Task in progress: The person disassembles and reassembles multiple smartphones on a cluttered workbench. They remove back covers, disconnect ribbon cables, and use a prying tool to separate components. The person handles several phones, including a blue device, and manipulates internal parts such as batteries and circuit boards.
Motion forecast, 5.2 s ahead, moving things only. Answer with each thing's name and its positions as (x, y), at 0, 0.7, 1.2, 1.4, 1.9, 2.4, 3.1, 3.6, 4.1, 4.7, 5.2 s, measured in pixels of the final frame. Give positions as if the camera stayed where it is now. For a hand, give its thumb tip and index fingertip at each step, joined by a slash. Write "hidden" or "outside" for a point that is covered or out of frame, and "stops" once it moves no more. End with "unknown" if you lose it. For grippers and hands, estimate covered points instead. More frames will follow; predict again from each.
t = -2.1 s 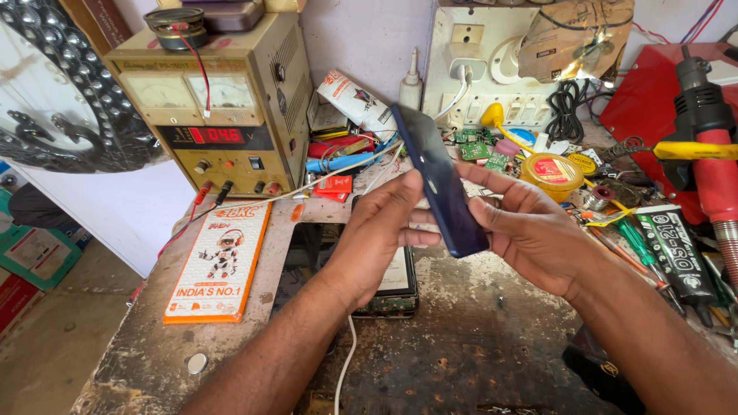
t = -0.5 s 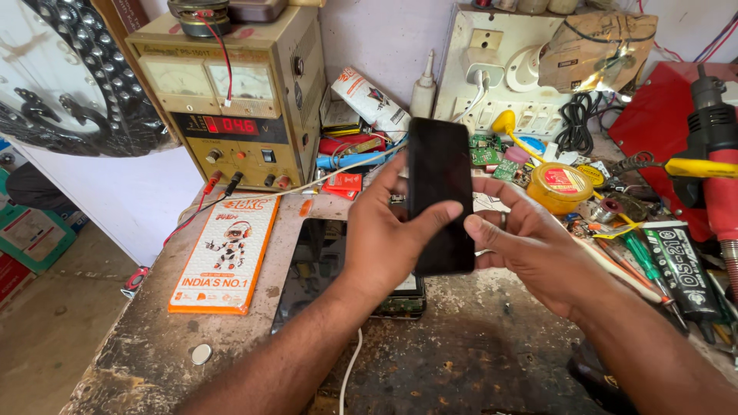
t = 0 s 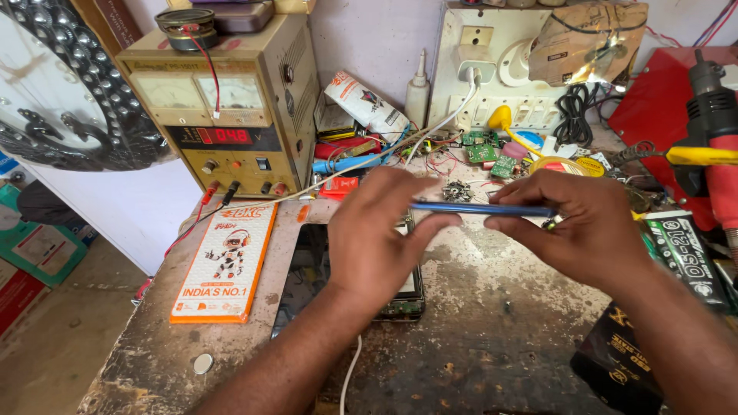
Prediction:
blue smartphone: (473, 209) (429, 208) (401, 195) (436, 220) (447, 231) (438, 226) (430, 222) (429, 224) (430, 226) (408, 208) (409, 216)
left hand: (459, 224)/(434, 176) (445, 218)/(367, 153) (410, 195)/(338, 148) (444, 223)/(380, 163) (463, 239)/(398, 170) (455, 229)/(391, 172) (448, 223)/(383, 171) (445, 223)/(384, 170) (448, 226)/(385, 174) (434, 208)/(353, 159) (447, 223)/(351, 165)
right hand: (492, 228)/(503, 207) (559, 189)/(550, 175) (501, 206)/(500, 190) (488, 215)/(491, 209) (527, 234)/(514, 222) (502, 232)/(494, 228) (493, 241)/(476, 237) (482, 251)/(483, 246) (515, 232)/(513, 222) (478, 243)/(478, 226) (469, 248)/(471, 225)

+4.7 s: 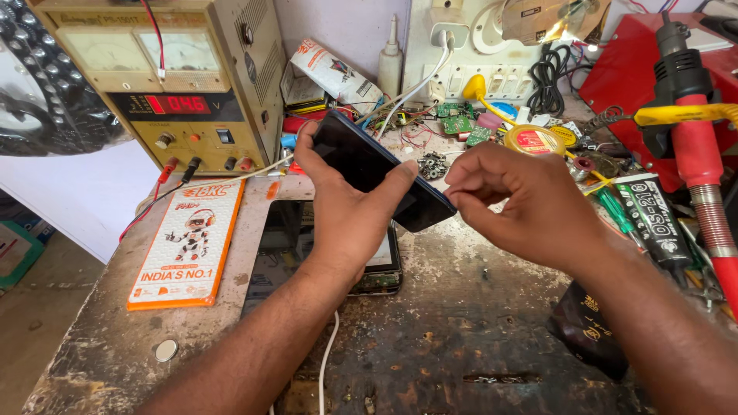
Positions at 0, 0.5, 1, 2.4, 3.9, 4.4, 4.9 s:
blue smartphone: (383, 171) (384, 178) (388, 177) (389, 178) (394, 182) stops
SIM card tray: hidden hidden (441, 200) (464, 185) hidden hidden hidden
left hand: (410, 168)/(323, 120) (424, 184)/(321, 126) (420, 181)/(319, 125) (419, 178)/(329, 128) (416, 183)/(350, 113) (421, 188)/(356, 121) (387, 145)/(362, 120)
right hand: (456, 204)/(455, 187) (447, 210)/(448, 185) (452, 212)/(439, 190) (477, 185)/(475, 178) (451, 226)/(442, 193) (454, 227)/(457, 202) (441, 220)/(449, 202)

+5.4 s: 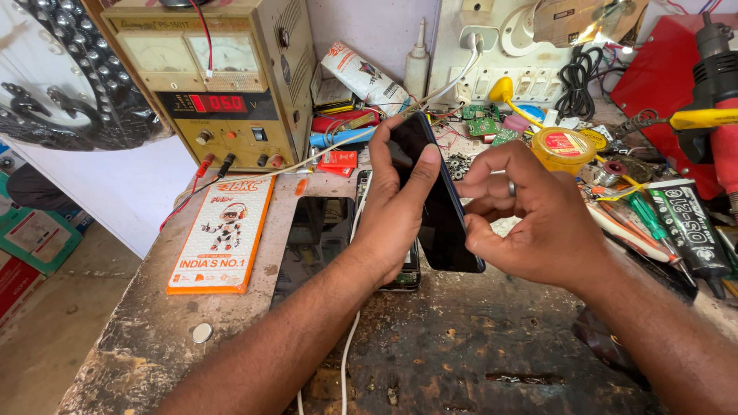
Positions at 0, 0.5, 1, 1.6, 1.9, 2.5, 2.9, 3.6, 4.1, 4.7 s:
blue smartphone: (436, 193) (450, 188) (450, 193) (452, 196) (451, 193) (453, 192) (454, 193) (447, 197) stops
left hand: (430, 150)/(405, 117) (463, 211)/(387, 121) (464, 222)/(402, 119) (458, 227)/(412, 123) (464, 224)/(418, 115) (463, 218)/(422, 115) (460, 215)/(421, 112) (451, 197)/(429, 113) (461, 221)/(433, 108) (460, 217)/(437, 109)
right hand: (474, 221)/(479, 180) (483, 211)/(478, 143) (475, 216)/(472, 126) (475, 214)/(471, 127) (472, 217)/(466, 134) (478, 202)/(480, 143) (479, 200)/(484, 144) (469, 197)/(479, 128) (473, 204)/(484, 124) (476, 203)/(484, 124)

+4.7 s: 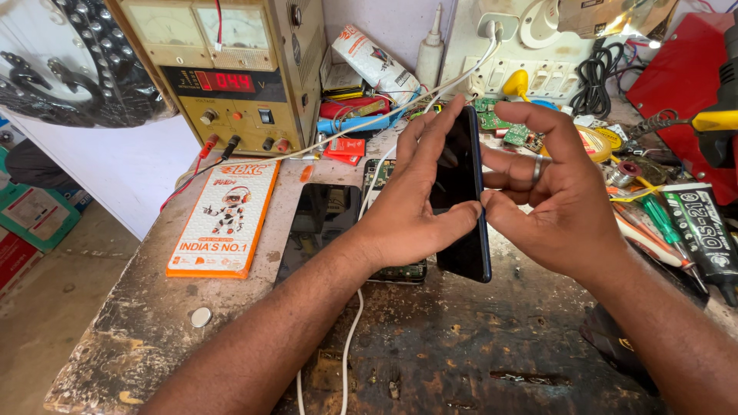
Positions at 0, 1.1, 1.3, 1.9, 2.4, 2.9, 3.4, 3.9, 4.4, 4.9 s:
blue smartphone: (462, 194) (467, 198) (464, 199) (450, 198) (450, 198) (449, 196) (415, 156) (438, 181) (456, 198) (455, 196)
left hand: (472, 212)/(455, 96) (474, 189)/(464, 98) (470, 185)/(461, 103) (465, 178)/(441, 102) (465, 182)/(442, 109) (463, 182)/(438, 110) (415, 128)/(381, 83) (441, 161)/(407, 106) (463, 179)/(433, 115) (462, 179)/(435, 114)
right hand: (489, 198)/(504, 115) (493, 178)/(511, 109) (491, 174)/(506, 110) (612, 122)/(592, 116) (639, 223)/(640, 198) (632, 201)/(632, 187) (657, 201)/(638, 190) (647, 212)/(636, 198) (639, 214)/(630, 190) (636, 178)/(630, 156)

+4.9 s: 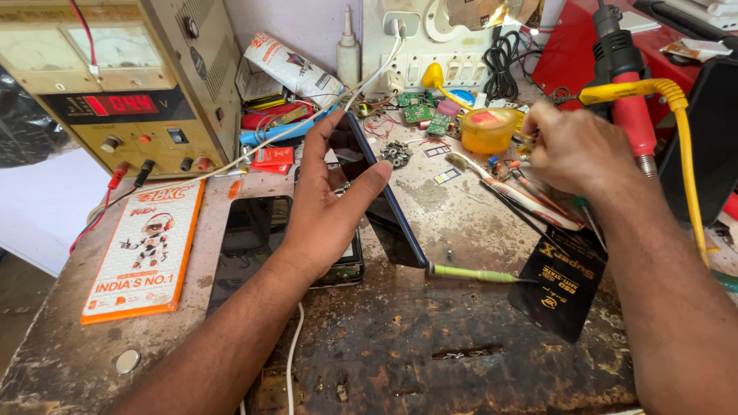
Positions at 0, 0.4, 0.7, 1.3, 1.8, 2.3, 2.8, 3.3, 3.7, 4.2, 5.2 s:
blue smartphone: (378, 190) (379, 192) (375, 191) (378, 193) (381, 192) (383, 187) (386, 186) (384, 181) (388, 180) (395, 177) (398, 177)
light green screwdriver: (477, 274) (477, 274) (488, 348) (526, 169) hidden hidden hidden hidden hidden hidden hidden
thin metal prying tool: hidden hidden (553, 356) (549, 171) (483, 132) (457, 192) (462, 192) (460, 180) (457, 167) (455, 183) (453, 176)
left hand: (382, 173)/(348, 113) (383, 174)/(348, 118) (381, 171)/(348, 116) (384, 176)/(349, 117) (387, 172)/(354, 118) (392, 168)/(344, 114) (396, 169)/(340, 112) (399, 169)/(335, 108) (407, 182)/(341, 100) (419, 224)/(358, 114) (420, 226)/(369, 115)
right hand: (542, 151)/(535, 131) (475, 140)/(498, 98) (523, 379)/(505, 358) (531, 191)/(541, 179) (499, 111)/(464, 146) (438, 230)/(414, 199) (441, 229)/(419, 195) (432, 225)/(419, 192) (431, 227)/(428, 158) (436, 211)/(414, 163) (435, 214)/(416, 168)

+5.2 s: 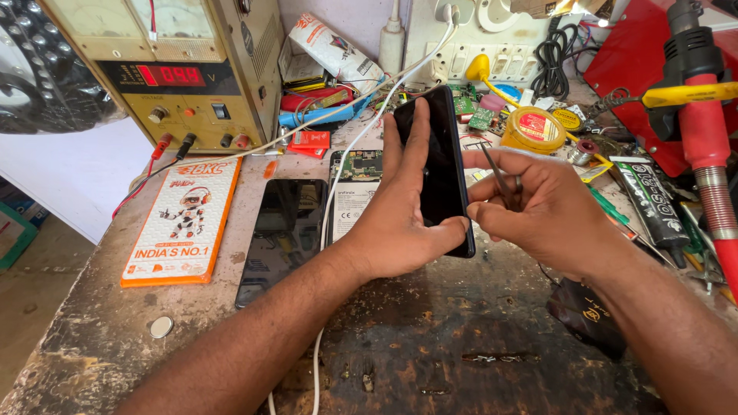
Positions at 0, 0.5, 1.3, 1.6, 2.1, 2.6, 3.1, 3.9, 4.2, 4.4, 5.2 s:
blue smartphone: (441, 172) (436, 169) (432, 171) (432, 173) (416, 164) (415, 162) (411, 158) (387, 167) (389, 169) (387, 170) (393, 173)
thin metal prying tool: (499, 175) hidden hidden hidden (550, 141) (533, 174) (524, 190) (491, 245) (466, 256) (447, 258) (449, 259)
left hand: (459, 225)/(417, 104) (456, 220)/(414, 100) (454, 207)/(411, 103) (453, 203)/(385, 104) (439, 186)/(346, 99) (439, 187)/(345, 98) (433, 155)/(353, 96) (415, 122)/(399, 117) (419, 124)/(400, 125) (418, 126)/(397, 125) (416, 126)/(374, 113)
right hand: (476, 214)/(459, 164) (472, 218)/(458, 160) (467, 200)/(455, 162) (465, 194)/(449, 167) (546, 133)/(531, 144) (469, 179)/(477, 171) (467, 182)/(479, 182) (443, 200)/(457, 206) (439, 207)/(446, 205) (436, 211)/(440, 205) (433, 209)/(447, 210)

